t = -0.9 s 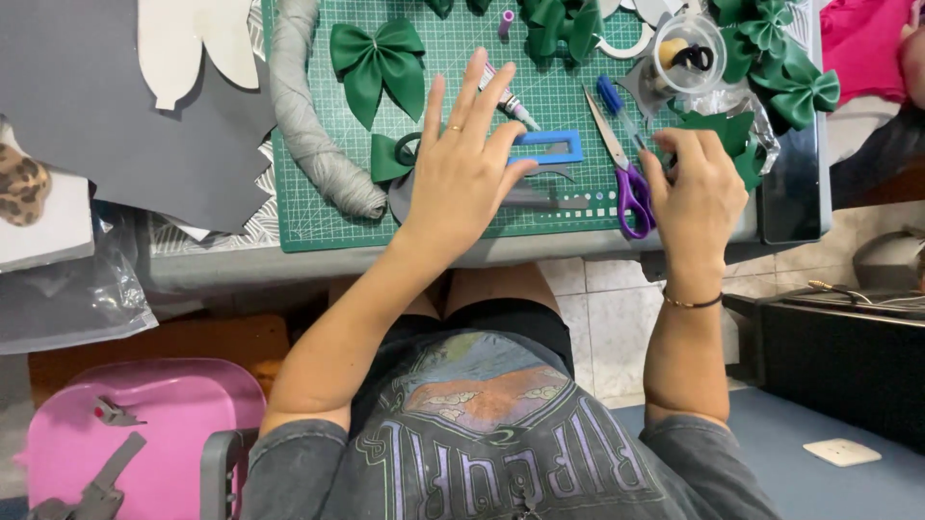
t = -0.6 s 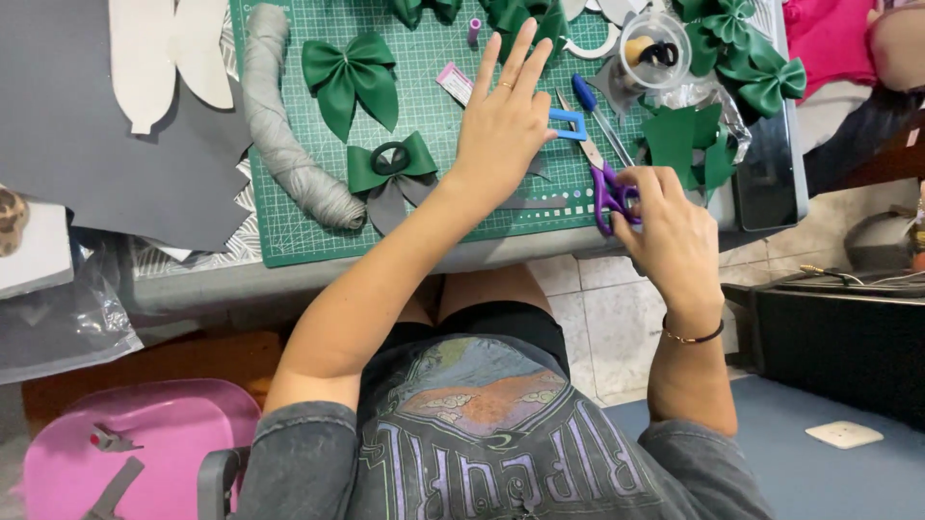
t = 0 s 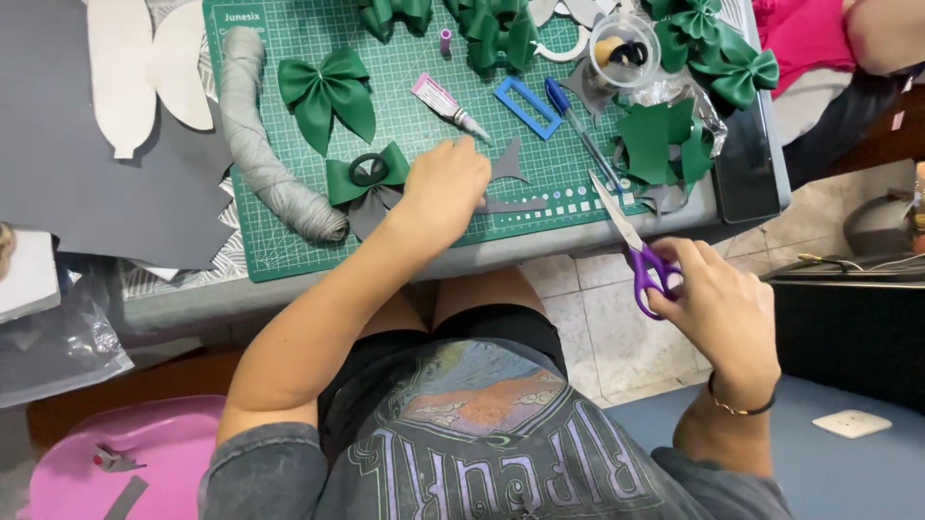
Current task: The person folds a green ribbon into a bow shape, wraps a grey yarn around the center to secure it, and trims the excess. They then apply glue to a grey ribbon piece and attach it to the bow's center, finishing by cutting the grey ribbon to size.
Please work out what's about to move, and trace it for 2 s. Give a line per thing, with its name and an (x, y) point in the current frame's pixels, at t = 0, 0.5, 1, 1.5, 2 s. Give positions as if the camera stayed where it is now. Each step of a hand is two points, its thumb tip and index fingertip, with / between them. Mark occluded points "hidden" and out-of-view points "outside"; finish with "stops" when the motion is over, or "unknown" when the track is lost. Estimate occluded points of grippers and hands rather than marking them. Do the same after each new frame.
purple-handled scissors: (636, 250) (607, 256) (583, 228) (598, 209) (530, 287)
grey ribbon scrap: (499, 185) (512, 200) (513, 191) (473, 230) (478, 233)
left hand: (475, 200)/(467, 186) (512, 227)/(499, 201) (522, 214)/(512, 197) (525, 235)/(523, 220) (523, 227)/(521, 234)
right hand: (650, 293)/(660, 256) (562, 283)/(590, 268) (524, 252)/(555, 245) (539, 233)/(566, 224) (496, 348)/(504, 307)

